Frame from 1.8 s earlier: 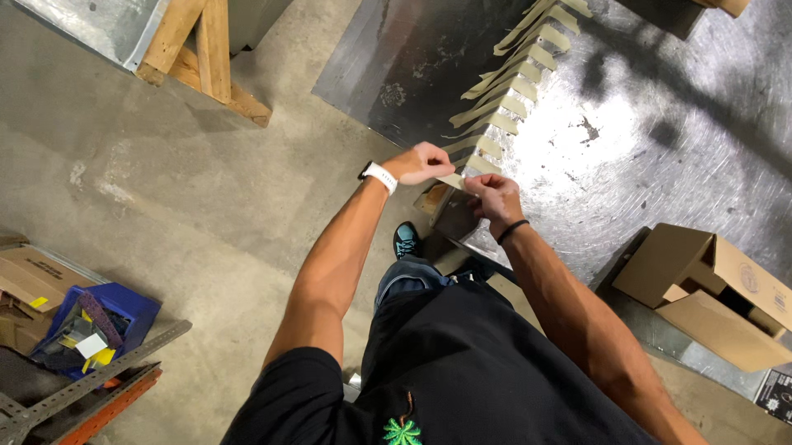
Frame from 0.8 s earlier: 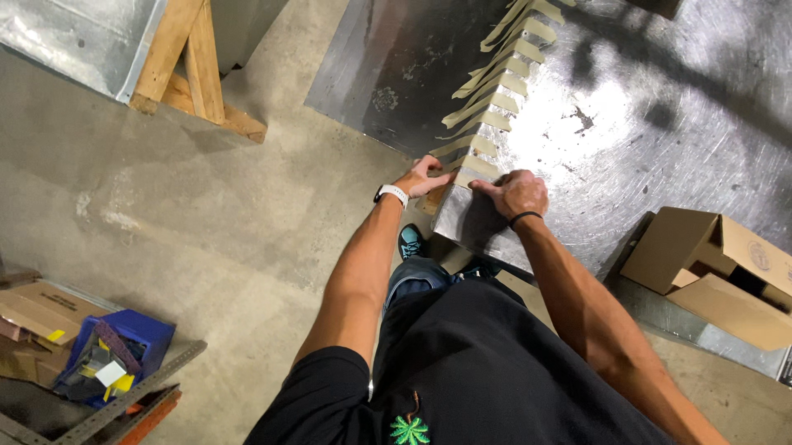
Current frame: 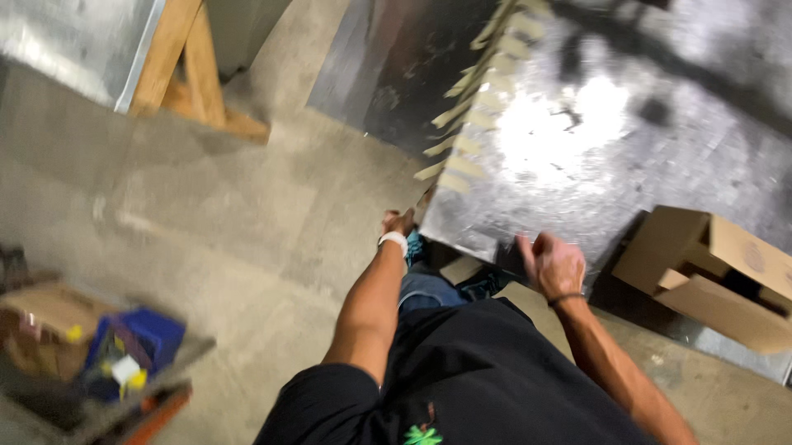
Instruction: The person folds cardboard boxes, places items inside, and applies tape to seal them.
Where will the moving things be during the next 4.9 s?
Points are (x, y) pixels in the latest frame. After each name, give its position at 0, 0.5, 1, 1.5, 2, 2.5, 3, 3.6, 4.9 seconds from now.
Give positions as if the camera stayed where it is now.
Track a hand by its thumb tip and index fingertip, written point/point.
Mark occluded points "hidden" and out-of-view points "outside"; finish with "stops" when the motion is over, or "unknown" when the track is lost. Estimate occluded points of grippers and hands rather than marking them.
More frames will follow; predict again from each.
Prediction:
long brown cardboard box: (708, 274) (728, 277) (690, 270) (718, 274) (733, 245) (719, 247) (705, 242) (667, 223) (705, 269)
blue jar with white lid: outside outside outside outside (658, 258) (650, 251) outside outside outside
left hand: (416, 207)/(398, 213) (577, 188)/(580, 178) (719, 311)/(701, 274) (685, 278)/(762, 241) (724, 227)/(756, 195) (672, 224)/(713, 195) (665, 228)/(710, 195) (659, 223)/(701, 156) (665, 217)/(635, 218)
right hand: (518, 239)/(534, 256) outside (706, 318)/(720, 292) (738, 339)/(782, 326) (686, 275)/(693, 267) (650, 273)/(663, 239) outside outside outside/(776, 277)

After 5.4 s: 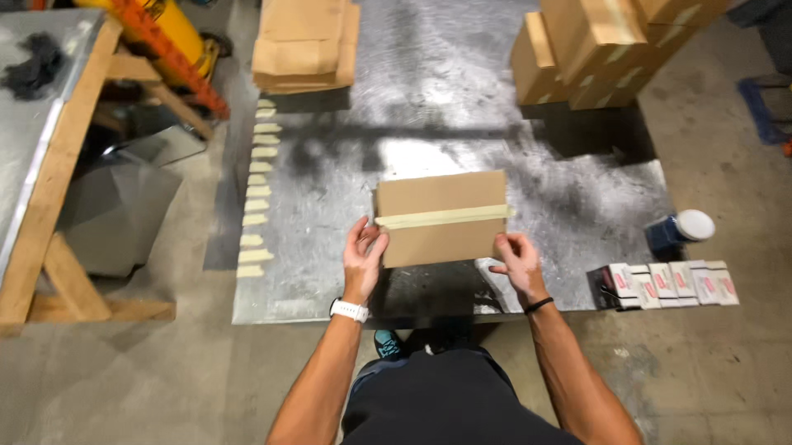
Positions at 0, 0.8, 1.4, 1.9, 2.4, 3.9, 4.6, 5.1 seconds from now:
long brown cardboard box: (442, 220) (433, 231) stops
strip of masking tape: (442, 216) (392, 215) (467, 236) (602, 193) (383, 271) (235, 292) (236, 288) (238, 285)
left hand: (385, 238)/(364, 220) (370, 209)/(370, 203) (428, 229)/(405, 191) (459, 214)/(435, 181) (381, 272)/(383, 266) (241, 293)/(248, 292) (243, 322)/(241, 331) (328, 231)/(315, 204)
right hand: (499, 236)/(500, 238) (398, 218)/(407, 191) (463, 196)/(455, 192) (618, 163)/(610, 139) (393, 247)/(388, 246) (251, 295)/(278, 294) (264, 290)/(292, 292) (510, 208)/(504, 213)

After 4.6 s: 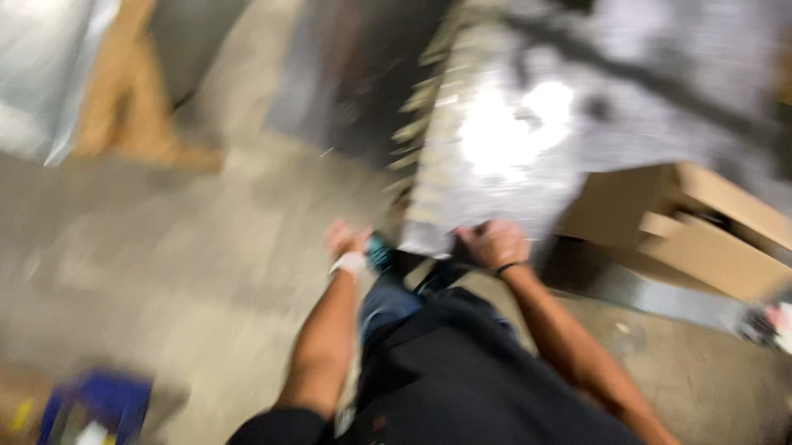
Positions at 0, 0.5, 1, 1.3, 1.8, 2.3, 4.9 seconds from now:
long brown cardboard box: (678, 229) (678, 229) (734, 256) (736, 259) (665, 226) (634, 228) outside
left hand: (367, 230)/(355, 235) (608, 214)/(615, 181) (768, 331)/(746, 205) (741, 279)/(733, 232) (727, 332)/(745, 289) (630, 292)/(607, 325) unknown
right hand: (456, 229)/(477, 238) outside (781, 339)/outside outside (759, 248)/(731, 230) (647, 280)/(653, 287) outside

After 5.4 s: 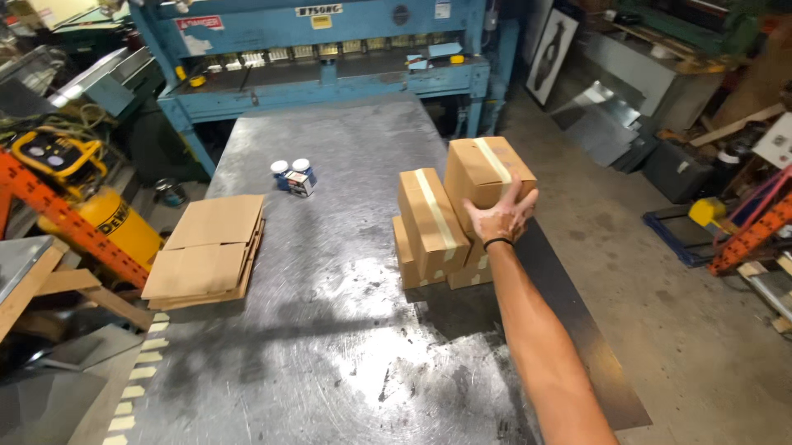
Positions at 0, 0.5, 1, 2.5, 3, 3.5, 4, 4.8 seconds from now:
small brown cardboard box: (489, 179) (485, 187) outside outside outside outside outside outside
strip of masking tape: (493, 161) (478, 179) outside outside outside outside outside outside
right hand: (462, 203)/(513, 175) (449, 246)/(514, 218) outside outside outside outside outside outside

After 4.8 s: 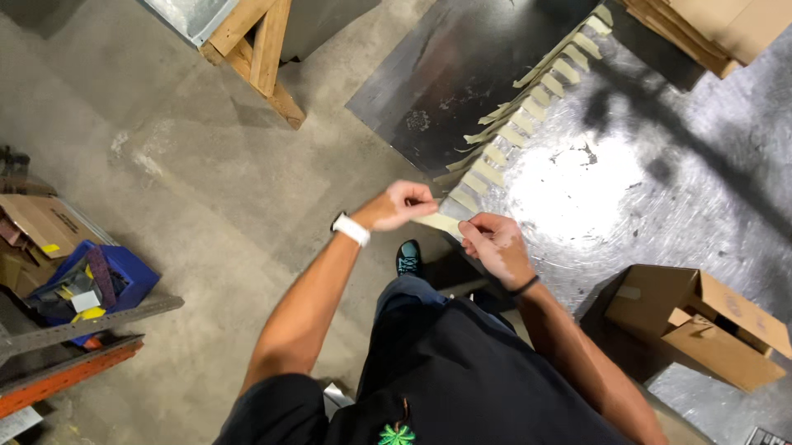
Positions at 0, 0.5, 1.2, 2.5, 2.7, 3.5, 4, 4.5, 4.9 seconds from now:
small brown cardboard box: (695, 321) (695, 321) (695, 321) (722, 331) (693, 320) (726, 335) (737, 336) (735, 331) (732, 327)
blue jar with white lid: hidden hidden hidden (757, 369) (757, 369) (757, 369) (663, 308) outside outside
strip of masking tape: (442, 222) (448, 210) (450, 209) (474, 223) stops
left hand: (439, 207)/(434, 211) (451, 196)/(441, 199) (450, 200)/(423, 186) (724, 336)/(697, 251) (681, 287)/(654, 246) (691, 386)/(744, 295) (692, 388)/(747, 292) (691, 384)/(752, 297) (681, 376)/(750, 295)
right hand: (463, 224)/(460, 234) (453, 214)/(454, 224) (453, 215)/(467, 230) (717, 384)/(776, 322) (706, 358)/(761, 326) (702, 379)/(781, 355) (654, 312)/(658, 293) outside outside

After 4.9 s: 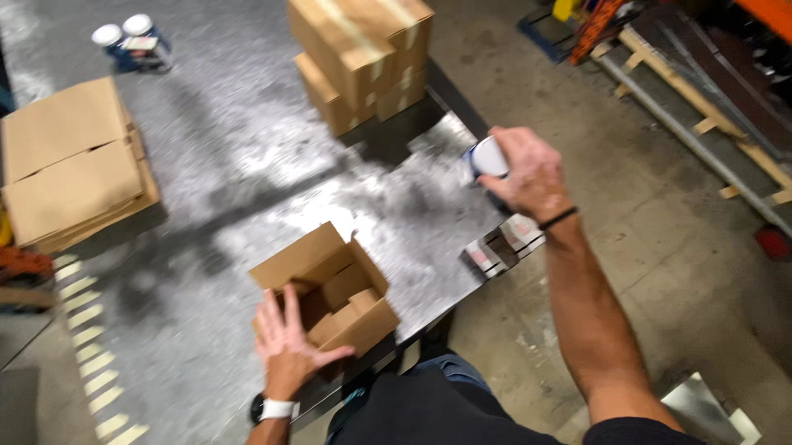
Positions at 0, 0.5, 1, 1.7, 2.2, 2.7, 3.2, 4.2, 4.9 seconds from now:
small brown cardboard box: (324, 297) (331, 290) (328, 283) (341, 286) (332, 271) (338, 279) (339, 277) (325, 289) (321, 289)
blue jar with white lid: (485, 161) (480, 187) (479, 196) stops
strip of masking tape: hidden hidden hidden hidden (310, 243) (330, 270) (329, 265) (307, 287) (278, 277)
left hand: (354, 353)/(288, 288) (361, 337)/(296, 278) (341, 322)/(300, 277) (245, 311)/(271, 316) (300, 304)/(271, 289) (295, 317)/(288, 308) (297, 313)/(293, 311) (245, 334)/(255, 328) (297, 308)/(273, 284)
right hand: (478, 182)/(488, 135) (470, 204)/(470, 169) (475, 209)/(465, 183) (399, 188)/(389, 218) (383, 237)/(374, 235) (378, 260)/(374, 249) (378, 254)/(372, 244) (283, 317)/(262, 304) (264, 286)/(263, 285)

